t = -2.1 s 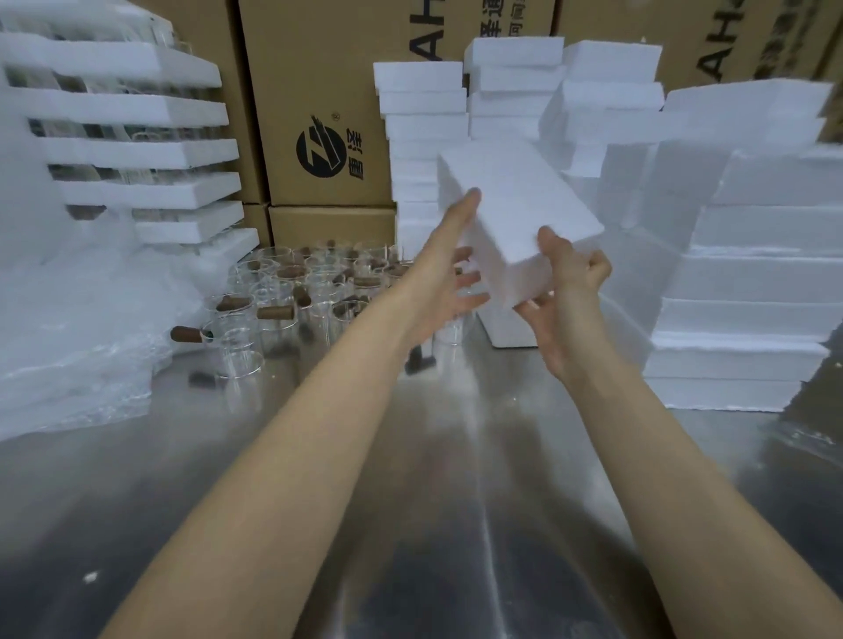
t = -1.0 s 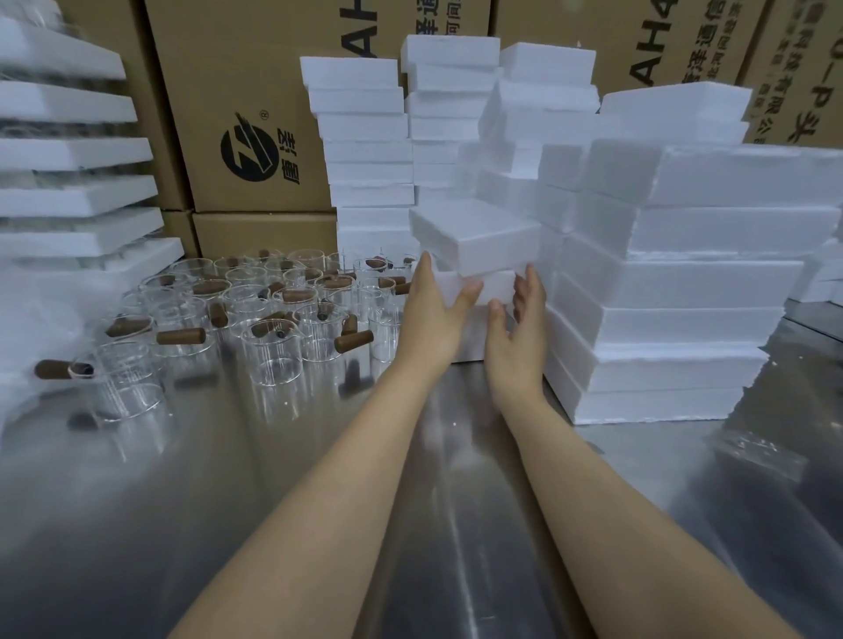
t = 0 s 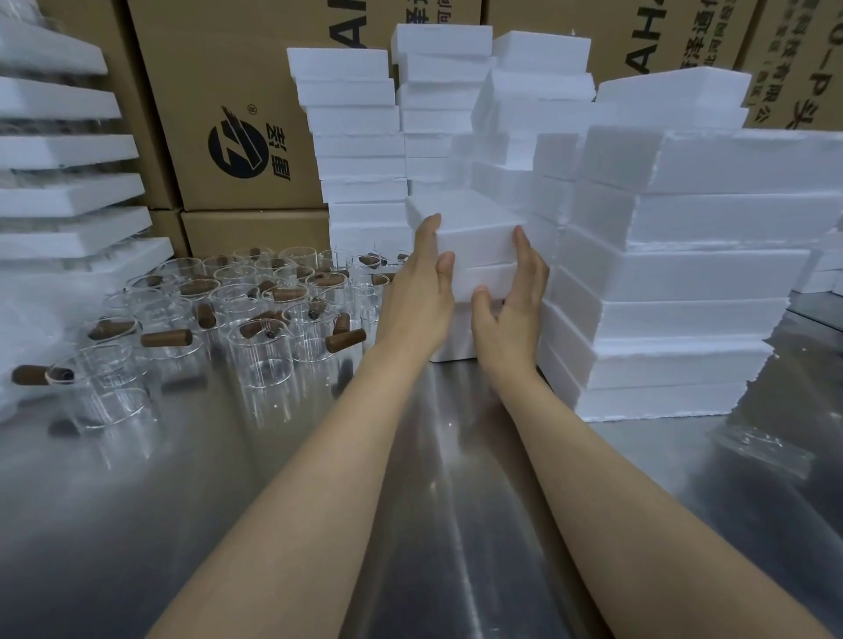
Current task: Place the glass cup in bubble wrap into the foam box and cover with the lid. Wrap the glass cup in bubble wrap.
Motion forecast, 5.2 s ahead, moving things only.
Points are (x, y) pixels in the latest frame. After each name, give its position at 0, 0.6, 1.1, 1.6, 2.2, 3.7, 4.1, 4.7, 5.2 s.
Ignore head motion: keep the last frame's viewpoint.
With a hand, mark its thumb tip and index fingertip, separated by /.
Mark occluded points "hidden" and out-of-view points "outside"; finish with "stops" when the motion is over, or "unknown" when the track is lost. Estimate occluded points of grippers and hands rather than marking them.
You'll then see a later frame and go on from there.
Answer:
white foam box half: (537, 87) (537, 87) (537, 87) (537, 87) (537, 87) (379, 66) (351, 164) (282, 405) outside
left hand: (444, 250)/(434, 211) (438, 249)/(434, 213) (469, 280)/(432, 209) (428, 284)/(395, 198) (438, 248)/(430, 197) (381, 114)/(350, 144) unknown
right hand: (486, 290)/(520, 227) (468, 286)/(505, 216) (473, 283)/(510, 213) (484, 304)/(525, 241) (475, 322)/(457, 309) (463, 322)/(445, 325) (457, 332)/(433, 340) (457, 334)/(432, 339) (442, 330)/(422, 339)

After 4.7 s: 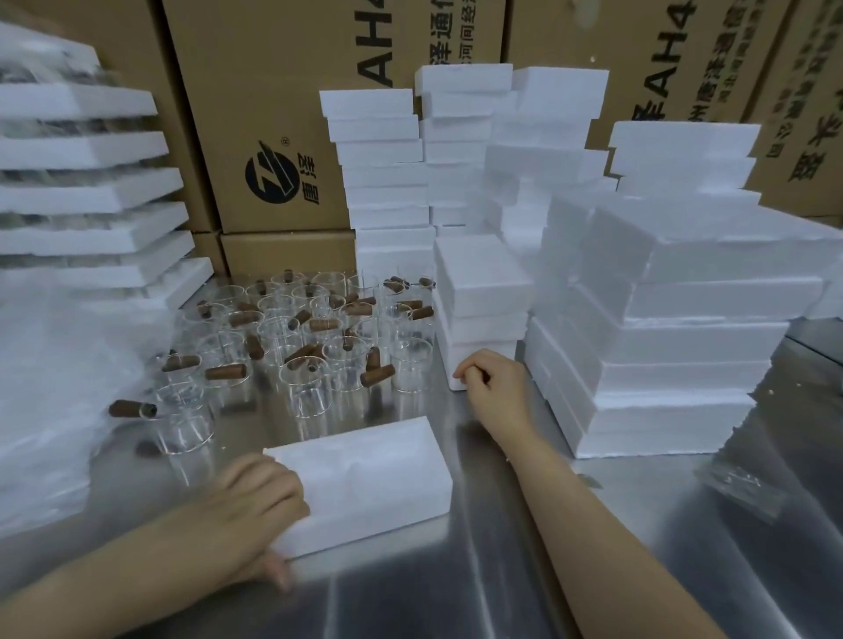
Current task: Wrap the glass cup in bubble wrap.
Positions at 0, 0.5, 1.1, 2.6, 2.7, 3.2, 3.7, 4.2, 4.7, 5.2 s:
white foam box half: (358, 487) (305, 498) stops
white foam box half: (545, 163) (545, 163) (527, 110) (413, 462) (409, 466) (397, 478) (398, 483) (400, 493) stops
glass cup with wooden handle: (182, 416) hidden hidden hidden hidden hidden hidden (263, 328) (350, 366) (357, 370)
left hand: (300, 585)/(294, 519) (511, 166)/(520, 142) (546, 125)/(558, 117) (228, 463)/(222, 505) (209, 432)/(211, 455) (209, 389)/(218, 407) (241, 388)/(244, 419) (279, 346)/(301, 368) (367, 405)/(379, 400) (372, 409)/(382, 403)
right hand: (475, 372)/(454, 378) (462, 369)/(444, 377) (465, 369)/(449, 376) (436, 437)/(481, 439) (424, 420)/(477, 442) (419, 406)/(464, 454) (414, 421)/(464, 457) (407, 348)/(399, 402) (370, 395)/(349, 407) (376, 396)/(363, 417)

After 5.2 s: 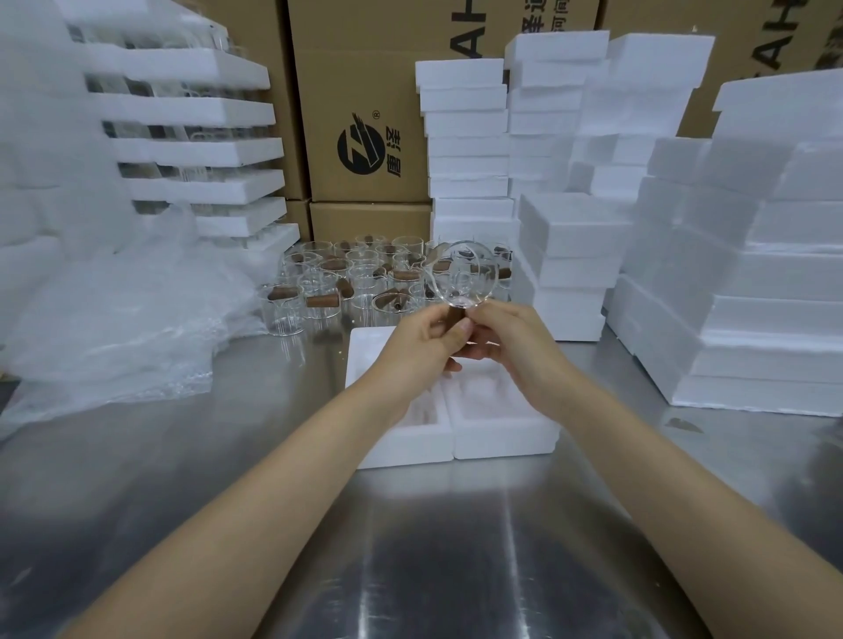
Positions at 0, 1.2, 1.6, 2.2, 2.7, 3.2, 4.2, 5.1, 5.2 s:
glass cup with wooden handle: (462, 275) (446, 278) (465, 281) (462, 275) (464, 287) (467, 280) (471, 282) (490, 276) (497, 275)
bubble wrap pouch: hidden hidden hidden hidden hidden hidden (134, 345) (409, 317) (417, 327)
left hand: (468, 321)/(477, 318) (473, 343)/(471, 325) (477, 343)/(474, 322) (478, 325)/(459, 323) (427, 296)/(421, 286) (437, 286)/(435, 270) (221, 367)/(203, 349) (408, 296)/(425, 274) (424, 317)/(428, 292)
right hand: (470, 313)/(456, 334) (457, 316)/(451, 309) (445, 319)/(451, 289) (463, 296)/(486, 262) (465, 300)/(474, 291) (438, 308)/(495, 275) (459, 289)/(493, 285) (487, 277)/(518, 260) (499, 274)/(518, 250)

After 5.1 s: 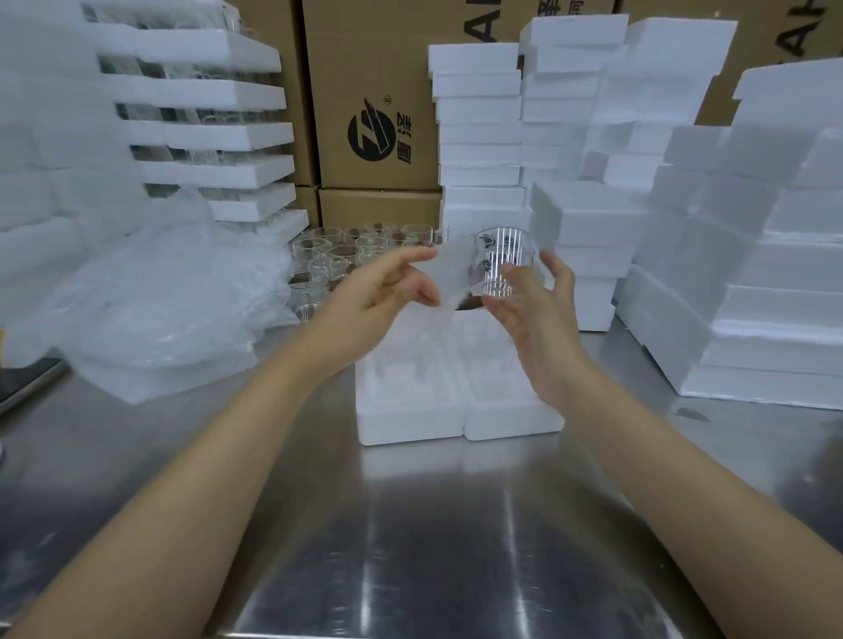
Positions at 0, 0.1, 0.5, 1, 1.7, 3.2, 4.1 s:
glass cup with wooden handle: (502, 262) (509, 261) (527, 264) (529, 264) (521, 269) (507, 275) (481, 299)
bubble wrap pouch: (421, 300) (429, 310) (419, 292) (416, 294) (388, 301) (369, 303) (410, 322)
left hand: (420, 280)/(437, 258) (436, 301)/(440, 277) (409, 369)/(418, 350) (380, 297)/(386, 307) (324, 286)/(325, 254) (451, 324)/(385, 334) (399, 295)/(399, 305)
right hand: (499, 263)/(530, 247) (511, 260)/(530, 237) (522, 251)/(533, 251) (528, 251)/(529, 257) (525, 252)/(514, 262) (510, 256)/(498, 259) (505, 241)/(505, 303)

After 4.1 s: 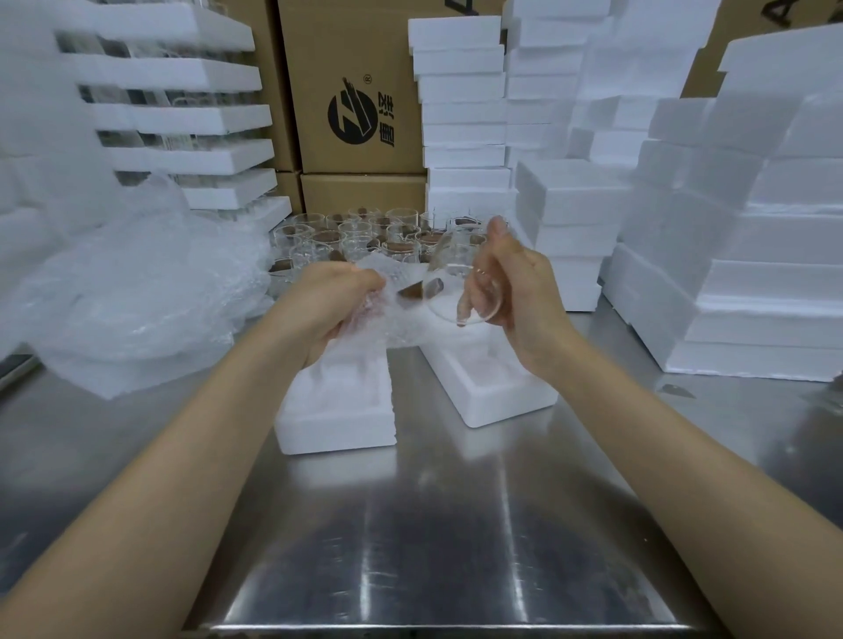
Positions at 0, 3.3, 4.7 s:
glass cup with wooden handle: (462, 279) (410, 236) (417, 280)
bubble wrap pouch: (393, 306) (453, 252) (413, 299)
left hand: (381, 279)/(381, 289) (442, 248)/(422, 225) (416, 288)/(416, 260)
right hand: (486, 218)/(487, 283) (449, 292)/(430, 300) (426, 253)/(451, 266)

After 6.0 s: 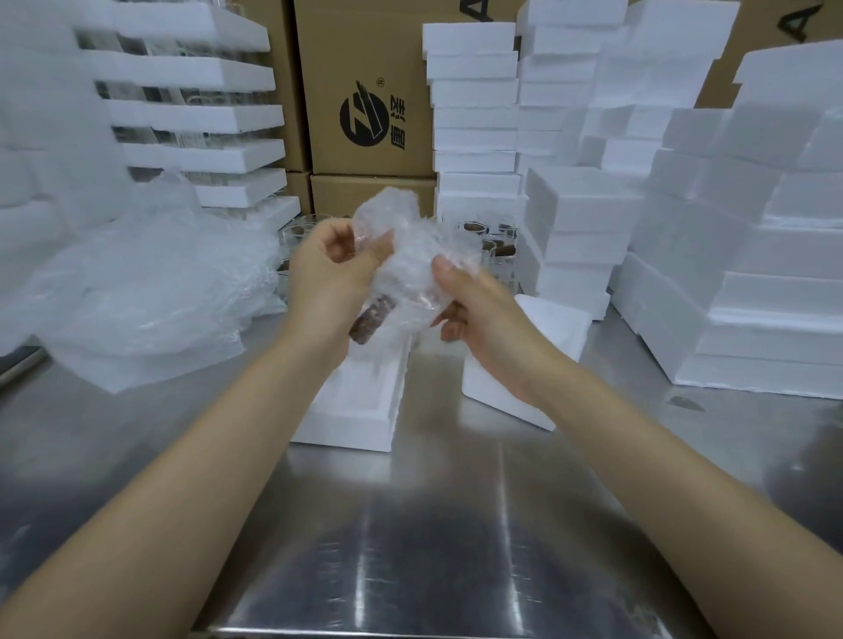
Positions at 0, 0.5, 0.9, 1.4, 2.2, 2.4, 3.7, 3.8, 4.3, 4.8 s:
glass cup with wooden handle: (415, 273) (427, 279) (463, 256) (460, 286) (428, 295) (461, 296) (408, 294) (416, 291) (439, 295) (453, 302)
bubble wrap pouch: (411, 267) (425, 282) (456, 253) (454, 281) (419, 281) (458, 278) (416, 290) (424, 284) (441, 287) (456, 293)
left hand: (387, 230)/(378, 234) (429, 238)/(408, 308) (402, 211)/(381, 230) (465, 302)/(470, 273) (411, 290)/(415, 304) (471, 294)/(459, 268) (369, 297)/(381, 299) (392, 282)/(398, 297) (439, 302)/(459, 267) (455, 281)/(453, 297)
right hand: (431, 260)/(416, 267) (422, 272)/(403, 269) (469, 249)/(454, 239) (479, 281)/(475, 234) (451, 289)/(432, 255) (490, 291)/(452, 290) (394, 300)/(414, 292) (412, 281)/(425, 291) (446, 267)/(475, 312) (474, 291)/(469, 313)

